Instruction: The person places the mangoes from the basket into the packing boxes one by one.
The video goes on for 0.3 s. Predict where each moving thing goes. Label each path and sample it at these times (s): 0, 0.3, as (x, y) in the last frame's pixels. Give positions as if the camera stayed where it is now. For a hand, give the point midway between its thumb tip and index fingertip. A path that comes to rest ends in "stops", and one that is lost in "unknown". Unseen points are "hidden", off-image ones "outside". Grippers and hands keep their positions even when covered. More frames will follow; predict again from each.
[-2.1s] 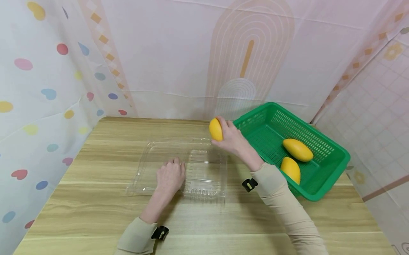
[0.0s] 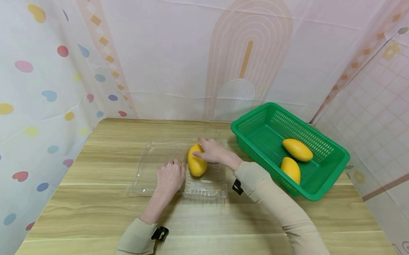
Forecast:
right hand: (187, 145) (192, 137)

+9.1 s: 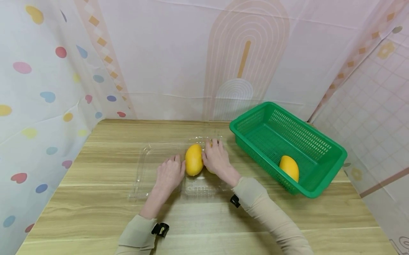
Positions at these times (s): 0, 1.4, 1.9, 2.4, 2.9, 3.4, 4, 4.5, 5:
yellow mango: (289, 169) (289, 169) (290, 170) (290, 171) (288, 168) (286, 167) (284, 159) (279, 151) (263, 144)
right hand: (196, 146) (238, 142) (255, 143) (270, 153) (274, 159) (272, 159) (265, 149) (261, 141) (246, 138)

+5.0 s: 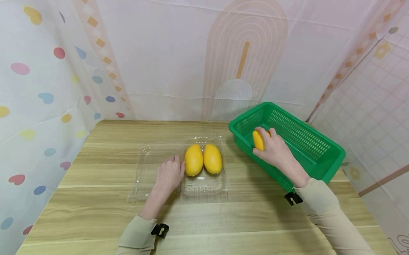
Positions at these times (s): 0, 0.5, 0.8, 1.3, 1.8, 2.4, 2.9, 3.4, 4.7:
yellow mango: (263, 144) (242, 145) (229, 153) (211, 165) (203, 174) (204, 182) stops
left hand: (172, 162) (173, 162) (173, 162) (173, 161) (172, 162) (172, 162) (172, 162) (164, 157) (130, 165)
right hand: (245, 138) (225, 143) (212, 151) (194, 165) (184, 176) (185, 181) (196, 161) (213, 152) (213, 154)

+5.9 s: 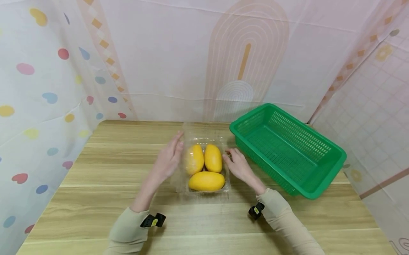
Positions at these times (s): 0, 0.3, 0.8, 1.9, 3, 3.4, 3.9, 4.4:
left hand: (174, 136) (181, 145) (186, 152) (184, 152) stops
right hand: (215, 152) (219, 147) (215, 139) (210, 141) (210, 140) (212, 142) (214, 151) (215, 169)

